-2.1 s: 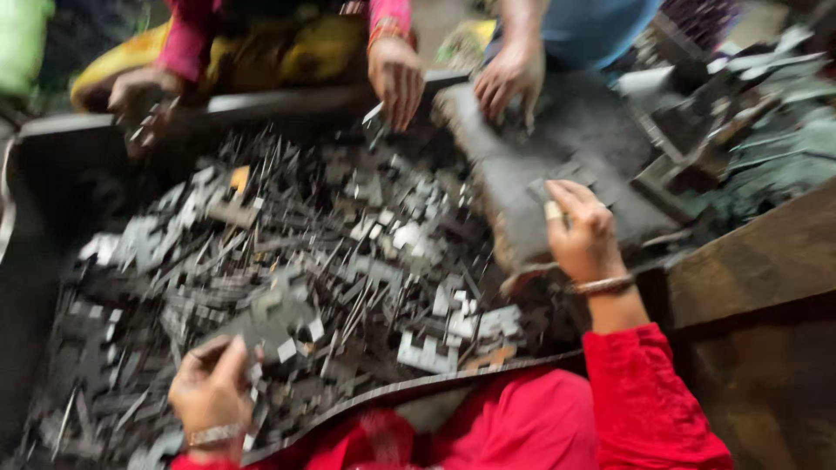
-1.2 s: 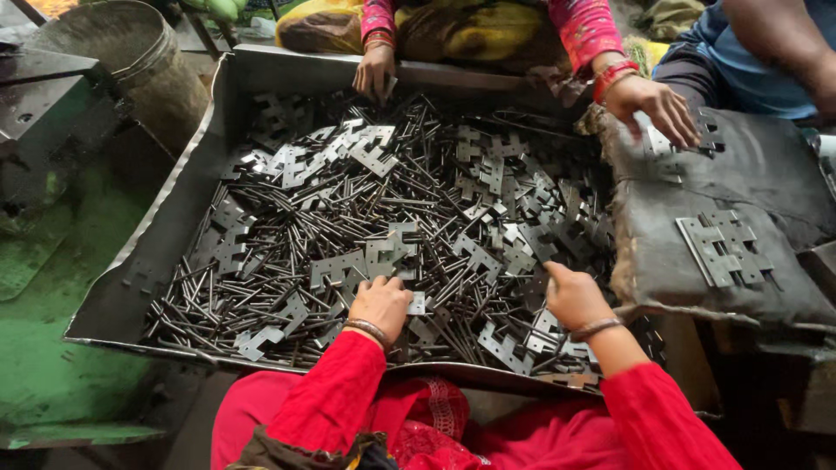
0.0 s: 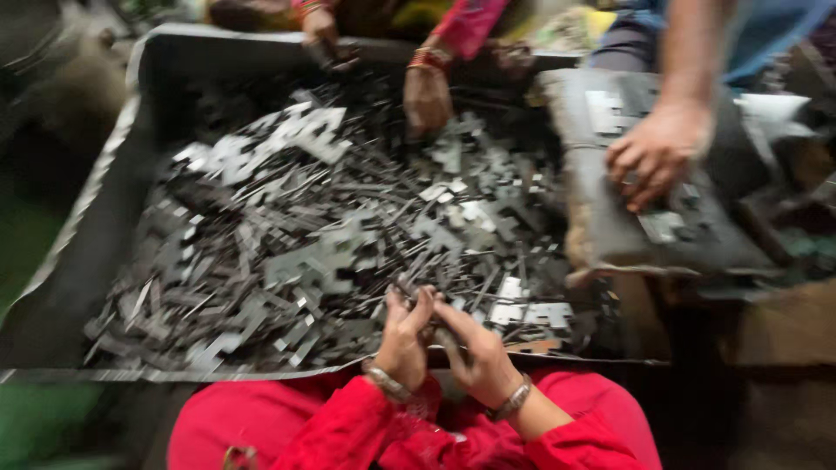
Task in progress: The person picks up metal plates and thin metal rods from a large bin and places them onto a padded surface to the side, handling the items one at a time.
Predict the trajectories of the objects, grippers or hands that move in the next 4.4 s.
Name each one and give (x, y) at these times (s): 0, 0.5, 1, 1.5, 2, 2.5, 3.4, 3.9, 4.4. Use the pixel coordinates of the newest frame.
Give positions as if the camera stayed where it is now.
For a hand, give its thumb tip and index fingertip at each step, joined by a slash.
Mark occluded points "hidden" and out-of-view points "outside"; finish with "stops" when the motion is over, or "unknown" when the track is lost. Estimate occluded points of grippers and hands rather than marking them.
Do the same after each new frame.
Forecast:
notched metal hinge plate: (444, 337) (708, 203) (711, 219) (711, 219) hidden hidden hidden hidden hidden
notched metal hinge plate: (415, 311) (684, 210) (687, 222) hidden hidden hidden hidden hidden hidden
notched metal hinge plate: hidden hidden (492, 225) (498, 227) (521, 267) (470, 284) (707, 165) (695, 198) (695, 198)
notched metal hinge plate: hidden hidden hidden (353, 239) (397, 298) (365, 311) (706, 165) hidden hidden
thin metal rod: hidden (330, 307) (408, 295) (403, 298) (397, 302) (391, 306) hidden hidden hidden
left hand: (413, 288)/(422, 282) (406, 311)/(407, 286) (405, 304)/(398, 291) (356, 248)/(364, 231) (404, 294)/(397, 290) (361, 282)/(373, 273) (337, 273)/(325, 251) (350, 251)/(354, 249) (410, 317)/(404, 296)
right hand: (444, 333)/(443, 303) (647, 212)/(650, 180) (494, 251)/(492, 232) (514, 250)/(512, 235) (539, 287)/(530, 267) (478, 313)/(473, 283) (717, 191)/(727, 153) (491, 338)/(493, 312) (522, 298)/(514, 279)

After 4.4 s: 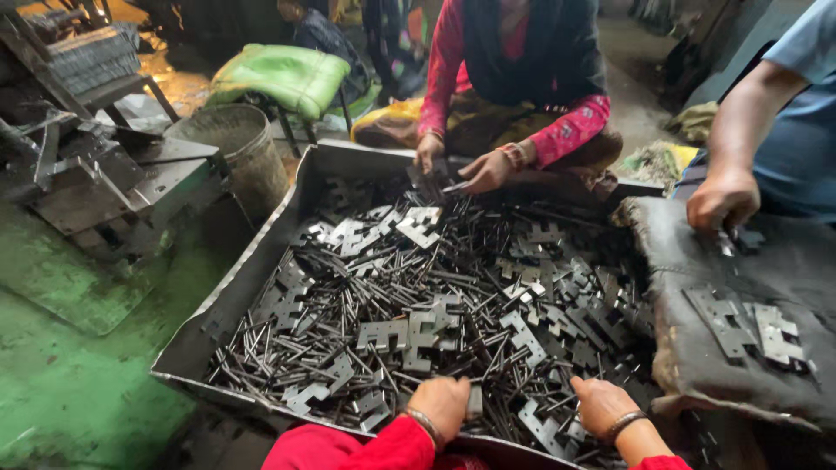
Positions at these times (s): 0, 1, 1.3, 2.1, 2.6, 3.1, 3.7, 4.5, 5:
notched metal hinge plate: hidden (559, 395) (563, 375) (753, 357) outside (804, 336) stops
notched metal hinge plate: (473, 399) (477, 388) (425, 370) (741, 370) hidden hidden hidden hidden hidden
notched metal hinge plate: hidden hidden hidden (630, 434) (630, 434) (630, 434) (607, 432) (595, 394) (539, 429)
notched metal hinge plate: (546, 428) (546, 428) (546, 428) (554, 431) (547, 407) (497, 380) (485, 366) (468, 348) (513, 449)
left hand: (469, 405)/(465, 383) (460, 389)/(460, 380) (426, 341)/(438, 343) (529, 414)/(540, 408) (516, 392)/(525, 382) (486, 374)/(481, 364) (462, 343)/(471, 320) (474, 354)/(481, 350) (513, 408)/(534, 404)
right hand: (584, 413)/(576, 391) (571, 406)/(574, 381) (577, 403)/(569, 382) (746, 399)/(749, 370) outside (668, 397)/(659, 386) (625, 448)/(616, 419) (597, 395)/(588, 375) (572, 446)/(552, 434)

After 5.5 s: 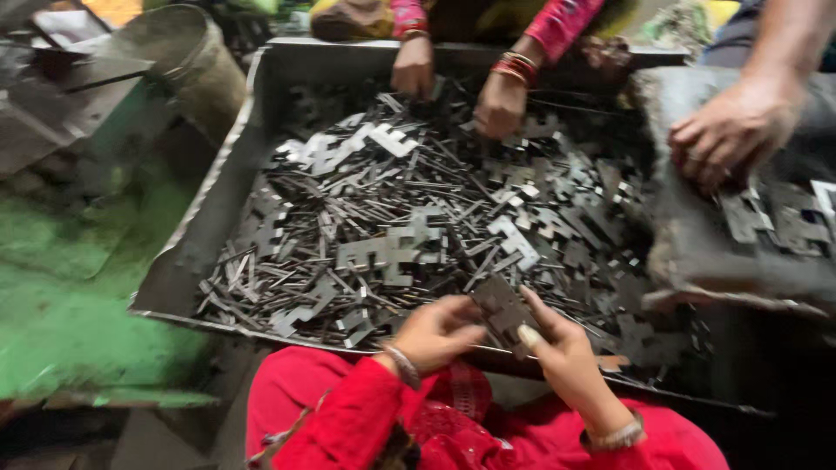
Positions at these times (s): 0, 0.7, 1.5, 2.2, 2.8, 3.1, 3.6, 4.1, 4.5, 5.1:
notched metal hinge plate: (503, 313) (627, 248) outside outside hidden hidden hidden hidden hidden hidden
notched metal hinge plate: (500, 316) (632, 247) hidden hidden hidden hidden hidden hidden hidden hidden
notched metal hinge plate: hidden hidden (524, 332) (529, 312) (576, 285) (575, 281) (572, 280) (565, 279) (489, 326) (793, 194)
notched metal hinge plate: hidden hidden hidden (337, 273) (449, 321) (459, 317) (462, 319) (424, 277) (483, 325) (794, 193)
left hand: (471, 330)/(471, 301) (396, 313)/(398, 287) (375, 238)/(387, 239) (361, 284)/(360, 222) (432, 321)/(439, 310) (448, 314)/(448, 311) (455, 313)/(454, 311) (424, 254)/(432, 249) (450, 277)/(489, 291) (379, 321)/(374, 292)
right hand: (521, 334)/(518, 295) (647, 278)/(657, 247) (538, 354)/(541, 337) (542, 308)/(533, 307) (583, 290)/(587, 257) (585, 283)/(586, 261) (583, 279)/(579, 266) (569, 290)/(568, 265) (500, 351)/(483, 314) (773, 235)/(802, 189)

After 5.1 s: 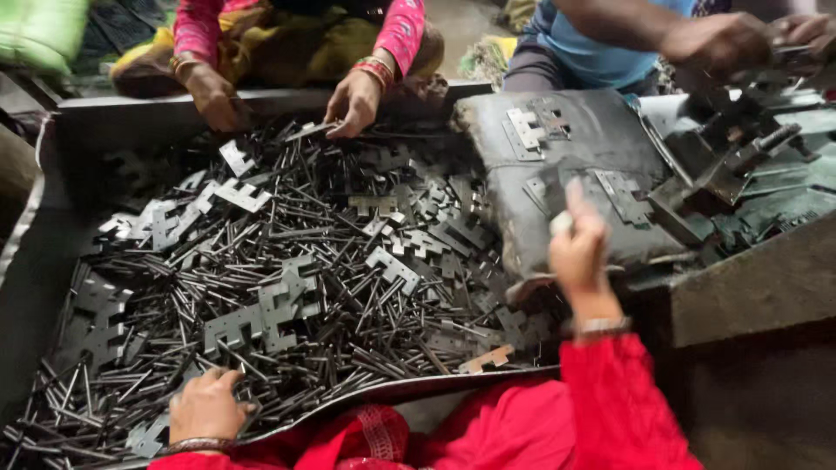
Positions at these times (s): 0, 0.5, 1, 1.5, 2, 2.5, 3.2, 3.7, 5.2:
notched metal hinge plate: (562, 189) (583, 210) (583, 210) hidden hidden hidden hidden hidden hidden
notched metal hinge plate: hidden hidden hidden hidden (420, 260) (387, 305) (445, 300) (353, 402) (543, 212)
notched metal hinge plate: hidden hidden (296, 348) (141, 392) (272, 378) (298, 366) (277, 378) (367, 390) hidden
thin metal rod: (238, 363) (250, 359) (248, 366) hidden hidden hidden (291, 372) hidden hidden
left hand: (254, 407)/(241, 376) (251, 379)/(242, 360) (259, 369)/(251, 350) (164, 390)/(143, 356) (279, 374)/(280, 360) (293, 372)/(292, 368) (288, 355)/(300, 336) (339, 353)/(383, 345) (146, 348)/(166, 327)
right hand: (560, 223)/(565, 185) (434, 247)/(433, 229) (410, 262)/(414, 240) (424, 242)/(427, 231) (435, 256)/(425, 246) (412, 298)/(409, 280) (472, 308)/(468, 301) (383, 387)/(347, 378) (401, 353)/(403, 320)

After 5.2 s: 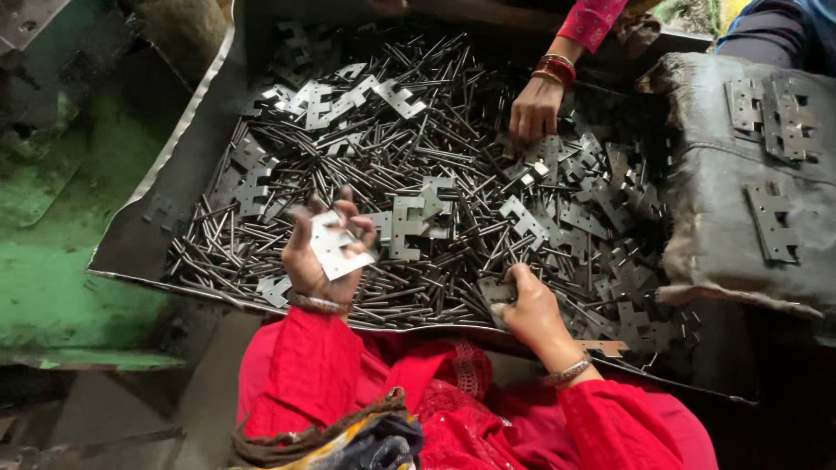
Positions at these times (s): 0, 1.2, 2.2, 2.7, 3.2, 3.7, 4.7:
notched metal hinge plate: (496, 298) (457, 301) (807, 224) stops
notched metal hinge plate: (340, 244) (452, 295) hidden hidden hidden hidden hidden
notched metal hinge plate: hidden hidden (512, 234) (501, 228) (488, 256) (530, 294) (549, 270)
notched metal hinge plate: hidden hidden hidden (393, 258) (421, 283) (412, 259) (548, 273)
left hand: (304, 217)/(321, 204) (422, 266)/(459, 259) (445, 289)/(441, 279) (393, 260)/(394, 251) (404, 280)/(409, 275) (408, 270)/(414, 261) (475, 303)/(492, 273)
right hand: (496, 309)/(510, 278) (481, 318)/(482, 279) (542, 228)/(551, 200) (517, 246)/(518, 237) (499, 277)/(504, 270) (537, 288)/(534, 265) (558, 296)/(559, 262)

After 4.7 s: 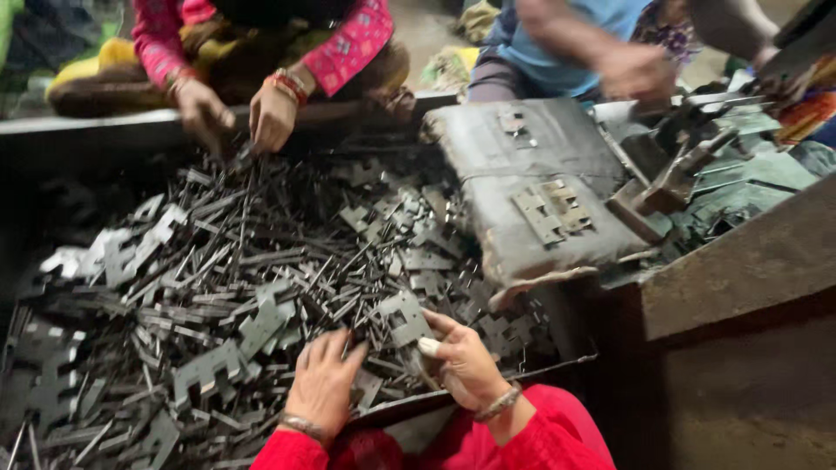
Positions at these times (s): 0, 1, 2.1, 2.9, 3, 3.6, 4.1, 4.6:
notched metal hinge plate: (406, 319) (580, 202) hidden hidden hidden hidden hidden hidden
notched metal hinge plate: hidden (200, 398) (340, 404) (551, 159) (535, 171) (551, 203) hidden hidden
notched metal hinge plate: hidden (461, 364) (389, 364) (551, 159) (535, 171) (552, 200) hidden hidden
notched metal hinge plate: hidden hidden hidden hidden hidden hidden (473, 317) (434, 339)
left hand: (359, 377)/(363, 341) (219, 397)/(204, 350) (320, 373)/(341, 363) (250, 373)/(224, 335) (242, 374)/(225, 339) (152, 360)/(159, 354) (284, 386)/(286, 370) (276, 402)/(282, 388)
right hand: (421, 340)/(413, 306) (462, 362)/(455, 338) (395, 390)/(366, 392) (554, 182)/(554, 147) (547, 187)/(541, 156) (481, 351)/(483, 316) (479, 328)/(474, 307) (439, 319)/(430, 315)

